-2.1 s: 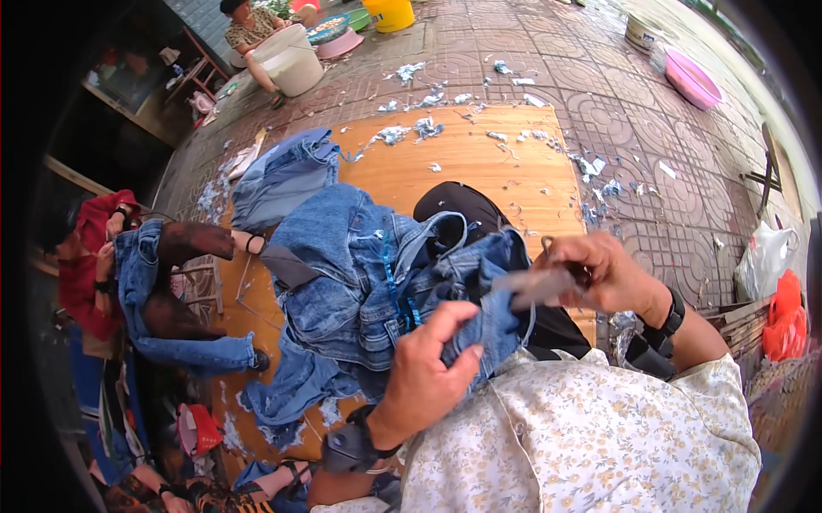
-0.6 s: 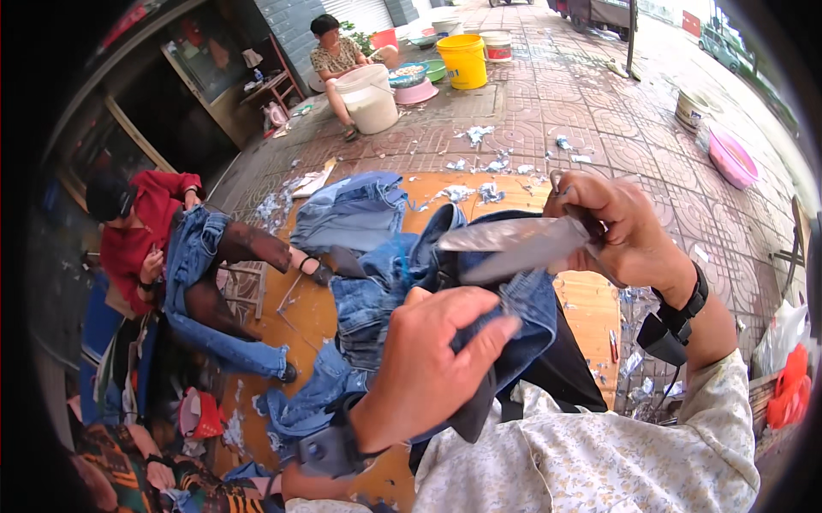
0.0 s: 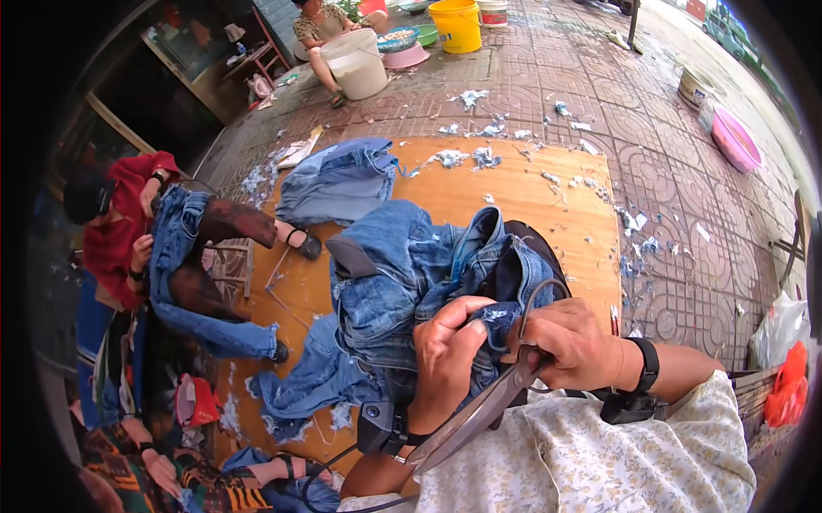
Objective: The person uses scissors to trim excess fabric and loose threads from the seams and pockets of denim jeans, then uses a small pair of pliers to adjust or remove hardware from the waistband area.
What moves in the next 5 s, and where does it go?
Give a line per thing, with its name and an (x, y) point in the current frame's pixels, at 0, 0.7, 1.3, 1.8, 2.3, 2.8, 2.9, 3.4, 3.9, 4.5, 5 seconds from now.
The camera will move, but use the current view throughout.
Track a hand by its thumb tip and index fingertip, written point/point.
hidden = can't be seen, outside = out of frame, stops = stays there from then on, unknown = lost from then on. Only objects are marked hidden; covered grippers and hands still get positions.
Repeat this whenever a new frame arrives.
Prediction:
large metal scissors: (514, 378) (577, 309) (521, 282) (515, 283) (552, 285) (558, 339) (555, 338) (563, 338) (569, 339) (564, 341) (613, 264)
left hand: (490, 326)/(500, 313) (503, 326)/(504, 326) (520, 348)/(514, 346) (521, 353)/(519, 346) (513, 356)/(508, 352) (514, 366)/(512, 345) (514, 368)/(515, 346) (524, 358)/(522, 350) (522, 364)/(521, 351) (534, 367)/(534, 354) (533, 370)/(526, 358)
right hand: (535, 362)/(525, 345) (538, 346)/(550, 322) (506, 325)/(528, 306) (502, 327)/(522, 311) (551, 335)/(564, 305) (560, 390)/(577, 326) (558, 389)/(575, 327) (561, 384)/(584, 329) (564, 372)/(597, 330) (560, 382)/(590, 333) (619, 262)/(609, 302)

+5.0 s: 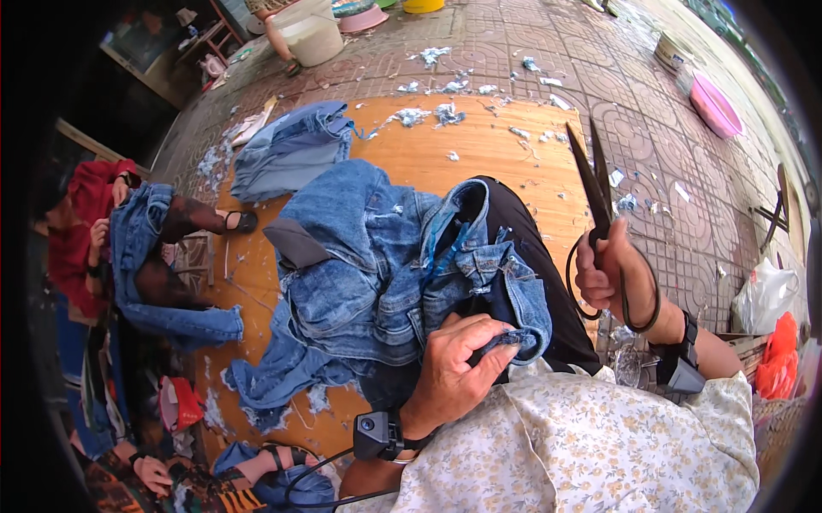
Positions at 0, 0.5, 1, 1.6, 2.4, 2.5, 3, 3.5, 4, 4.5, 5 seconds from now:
blue denim jeans with turquoise ribbon: (385, 269) (381, 269) (382, 266) (382, 265) (383, 265) (380, 267) (383, 265) (393, 267) (400, 273) (406, 262) (398, 268)
large metal scissors: (604, 224) (534, 328) (518, 271) (541, 235) (437, 340) (432, 344) (346, 283) (594, 241) (591, 311) (581, 305) (581, 305)
left hand: (515, 349)/(507, 335) (516, 348)/(514, 330) (501, 354)/(492, 334) (491, 345)/(489, 333) (484, 328)/(494, 330) (483, 325)/(493, 328) (480, 332)/(487, 332) (482, 353)/(471, 350) (435, 354)/(424, 333) (479, 355)/(468, 342) (495, 356)/(483, 343)
right hand: (611, 222)/(600, 267) (518, 337)/(524, 321) (547, 320)/(560, 286) (549, 284)/(568, 262) (526, 332)/(514, 317) (521, 320)/(512, 310) (553, 356)/(570, 289) (556, 258)/(576, 264) (565, 343)/(571, 343) (589, 290)/(596, 288) (596, 277)/(598, 276)

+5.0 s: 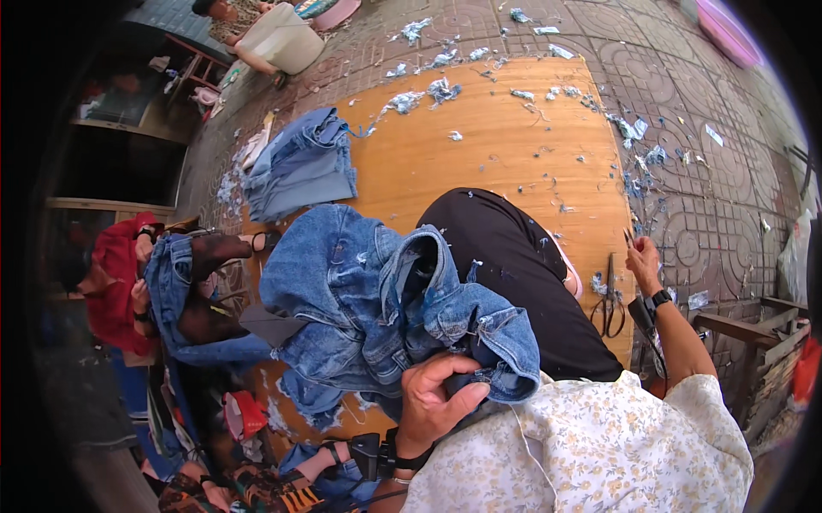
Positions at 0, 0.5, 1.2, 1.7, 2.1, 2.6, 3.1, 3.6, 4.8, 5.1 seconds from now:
blue denim jeans with turquoise ribbon: (379, 308) (379, 313) (361, 343) (383, 332) (405, 327) (399, 261) (391, 289) (367, 338) (377, 292) (334, 339)
small red-handled snips: (629, 241) (598, 288) (553, 373) (515, 322) (595, 233) (524, 104) (582, 203) (557, 244) (561, 151) (583, 179)
left hand: (485, 388)/(476, 371) (498, 393)/(487, 375) (391, 407)/(395, 396) (400, 401)/(408, 377) (403, 371)/(419, 337) (372, 293)/(391, 262) (389, 378)/(391, 371) (313, 367)/(334, 360) (262, 339)/(278, 324) (250, 338)/(269, 321)
right hand: (631, 248)/(633, 245) (583, 326)/(590, 294) (517, 363)/(502, 353) (499, 316)/(476, 294) (496, 256)/(496, 200) (490, 130)/(490, 111) (498, 228)/(506, 181) (512, 252)/(515, 238) (534, 170)/(543, 169) (520, 188)/(509, 146)

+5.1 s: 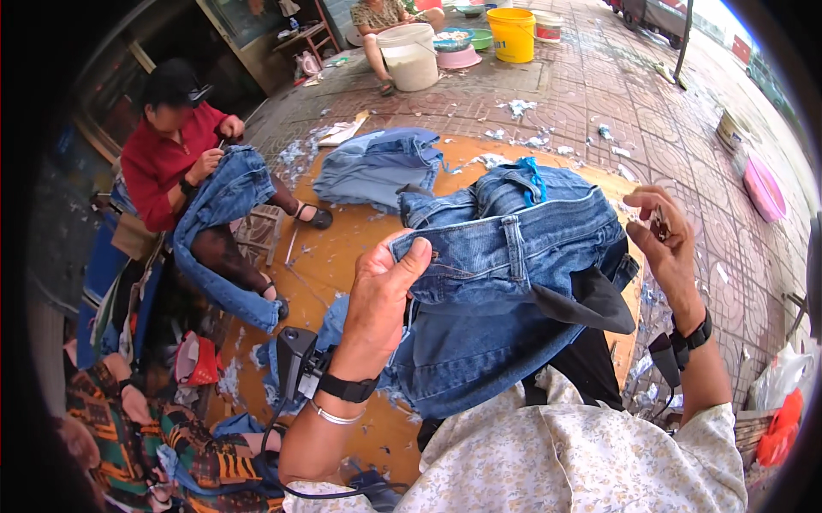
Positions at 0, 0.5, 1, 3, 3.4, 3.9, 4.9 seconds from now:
blue denim jeans with turquoise ribbon: (501, 263) (517, 263) (550, 255) (536, 263) (537, 266) (544, 256) (538, 270)
small red-handled snips: (659, 227) (649, 266) hidden hidden hidden hidden hidden
left hand: (423, 231)/(433, 233) (449, 218)/(454, 214) (499, 202)/(504, 202) (559, 265)/(546, 268) (541, 282)/(531, 286) (550, 309)/(540, 299) (540, 364)/(531, 358)
right hand: (628, 225)/(630, 202) (631, 270)/(629, 275) (619, 335)/(622, 333) (525, 190)/(534, 194) (520, 197)/(529, 208) (561, 225)/(566, 236) (555, 359)/(553, 352)

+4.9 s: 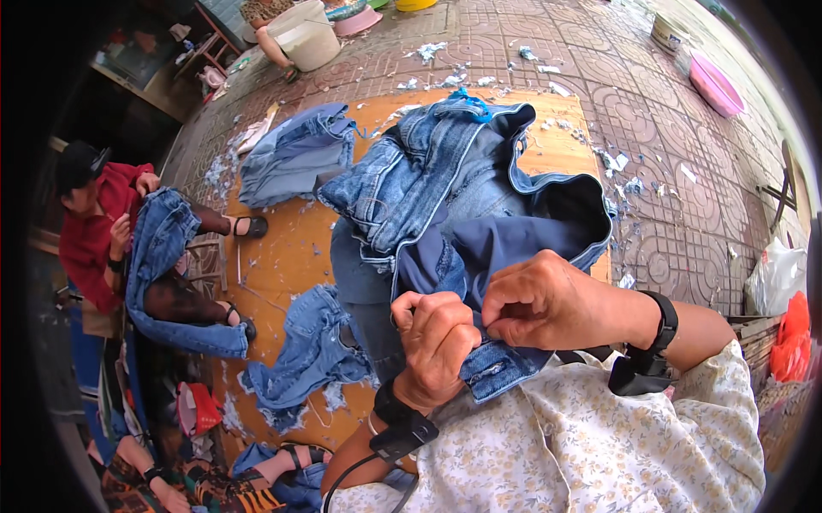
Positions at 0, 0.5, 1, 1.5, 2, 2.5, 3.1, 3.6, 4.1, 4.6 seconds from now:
blue denim jeans with turquoise ribbon: (456, 231) (452, 230) (450, 221) (474, 229) (463, 236) (470, 234) (470, 236) (466, 241) (469, 239) (453, 232)
left hand: (489, 340)/(473, 339) (477, 337)/(469, 338) (469, 342)/(460, 333) (428, 355)/(423, 337) (339, 347)/(353, 322) (504, 287)/(509, 266) (483, 291)/(499, 271) (505, 319)/(518, 295) (517, 333)/(524, 303) (504, 291)/(521, 301)
right hand: (505, 333)/(500, 326) (523, 300)/(515, 297) (533, 250)/(524, 246) (633, 195)/(622, 158) (558, 251)/(567, 179) (564, 238)/(577, 199) (535, 321)/(560, 317) (533, 321)/(544, 323) (532, 365)/(528, 350) (518, 361)/(551, 350)

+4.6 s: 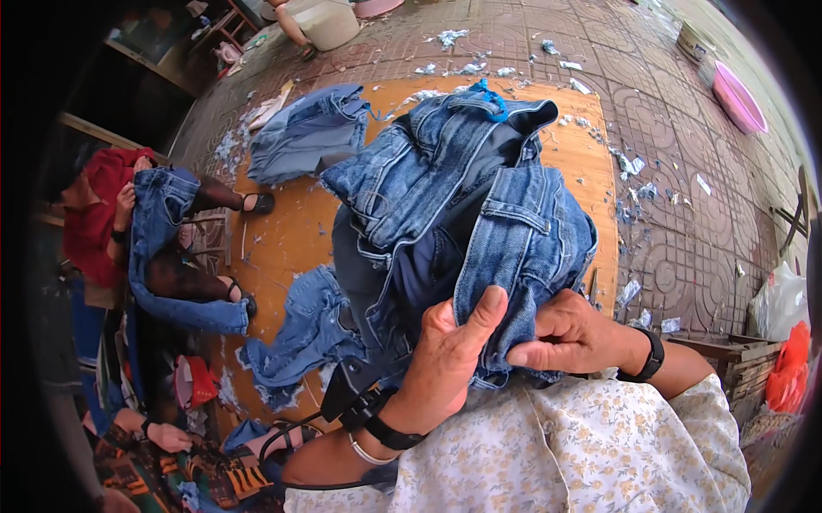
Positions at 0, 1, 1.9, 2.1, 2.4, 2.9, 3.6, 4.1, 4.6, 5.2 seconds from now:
blue denim jeans with turquoise ribbon: (456, 224) (448, 247) (465, 242) (460, 240) (468, 238) (479, 230) (495, 215) (453, 224) (463, 234) (438, 255)
left hand: (504, 291)/(521, 302) (485, 290)/(496, 327) (474, 333)/(492, 323) (476, 347)/(490, 333) (475, 360)/(477, 350) (525, 242)/(512, 226) (534, 244)/(536, 202) (511, 315)/(513, 296) (300, 214)/(346, 175) (373, 275)/(349, 228)
right hand: (512, 363)/(548, 354) (531, 384)/(543, 354) (678, 211)/(682, 209) (658, 215)/(659, 206) (539, 347)/(540, 321) (542, 378)/(536, 364) (585, 291)/(589, 263) (522, 308)/(527, 261) (576, 326)/(568, 306) (610, 287)/(601, 264)

